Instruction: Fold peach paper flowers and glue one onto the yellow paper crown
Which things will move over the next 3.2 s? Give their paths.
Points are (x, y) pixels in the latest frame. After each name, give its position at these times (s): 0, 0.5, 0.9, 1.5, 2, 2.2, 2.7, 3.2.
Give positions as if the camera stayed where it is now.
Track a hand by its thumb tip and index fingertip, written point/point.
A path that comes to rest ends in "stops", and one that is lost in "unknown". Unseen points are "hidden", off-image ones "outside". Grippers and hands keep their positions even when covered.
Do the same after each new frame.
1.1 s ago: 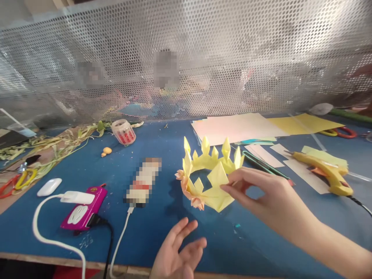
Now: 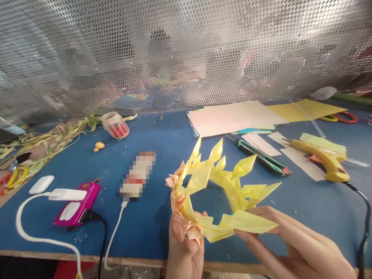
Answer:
yellow paper crown with peach flowers: (215, 195) (218, 196) (217, 196) (216, 196) (218, 196) (218, 196) (206, 162) (168, 125)
left hand: (173, 218)/(175, 206) (193, 241)/(182, 200) (194, 235)/(183, 203) (194, 235)/(182, 201) (196, 236)/(183, 202) (195, 234)/(183, 203) (187, 248)/(184, 197) (201, 242)/(194, 230)
right hand: (245, 226)/(251, 234) (250, 229)/(255, 237) (245, 228)/(247, 232) (247, 226)/(250, 232) (249, 226)/(250, 230) (243, 229)/(247, 231) (220, 191)/(219, 194) (172, 136)/(172, 129)

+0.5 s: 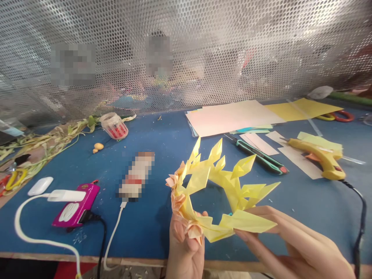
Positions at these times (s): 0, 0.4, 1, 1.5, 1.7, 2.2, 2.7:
yellow paper crown with peach flowers: (215, 195) (215, 195) (214, 195) (216, 195) (216, 194) (204, 161) (166, 126)
left hand: (191, 239)/(180, 200) (192, 233)/(182, 203) (191, 234)/(180, 200) (193, 234)/(182, 201) (193, 232)/(181, 203) (185, 246)/(182, 196) (198, 240)/(192, 229)
right hand: (247, 226)/(251, 234) (241, 226)/(243, 230) (244, 224)/(246, 229) (245, 224)/(246, 227) (240, 227)/(243, 229) (217, 190)/(216, 193) (171, 137)/(171, 130)

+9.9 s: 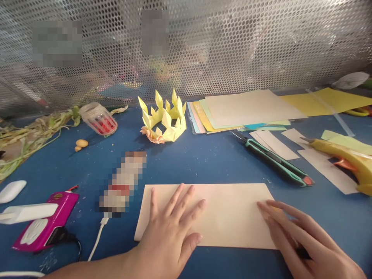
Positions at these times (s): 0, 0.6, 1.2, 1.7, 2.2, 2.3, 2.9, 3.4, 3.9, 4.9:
peach paper sheet: (209, 215) (208, 214) (209, 213) (211, 215) (211, 214) (211, 214) (212, 215) (214, 216) (219, 220) (215, 216)
left hand: (196, 230)/(208, 201) (195, 229)/(207, 202) (192, 228)/(208, 202) (203, 236)/(206, 203) (203, 238)/(205, 203) (203, 238)/(205, 203) (198, 235)/(207, 204) (191, 233)/(211, 203) unknown
right hand: (270, 228)/(258, 207) (272, 225)/(257, 202) (260, 219)/(261, 191) (253, 227)/(256, 194) (256, 230)/(245, 203) (261, 233)/(239, 210) (250, 235)/(257, 200) (177, 236)/(186, 201) (167, 227)/(179, 191) (209, 236)/(222, 195)

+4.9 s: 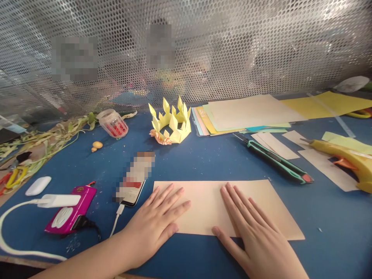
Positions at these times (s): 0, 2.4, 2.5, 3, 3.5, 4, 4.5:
peach paper sheet: (219, 208) (212, 206) (214, 205) (217, 197) (218, 197) (216, 196) (215, 196)
left hand: (174, 221)/(191, 202) outside/(196, 228) outside/(197, 229) outside/(196, 217) (190, 260)/(194, 220) (181, 227)/(197, 224) (216, 229)/(223, 227)
right hand: (213, 226)/(224, 187) (311, 253)/(327, 228) (293, 241)/(326, 212) (211, 263)/(203, 222) (214, 269)/(201, 221) (245, 267)/(226, 227) (270, 278)/(243, 225)

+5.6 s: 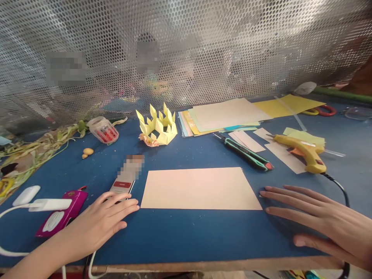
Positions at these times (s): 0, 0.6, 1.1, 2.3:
peach paper sheet: (198, 188) (199, 189) (200, 191) (189, 163)
green and black utility knife: (246, 153) (240, 150) (250, 148) (259, 161)
left hand: (121, 214)/(139, 209) (209, 207)/(195, 165) (203, 194)/(199, 179) (206, 145)/(203, 138)
right hand: (290, 231)/(263, 213) (236, 156)/(238, 145) (249, 152)/(243, 138) (262, 165)/(246, 157)

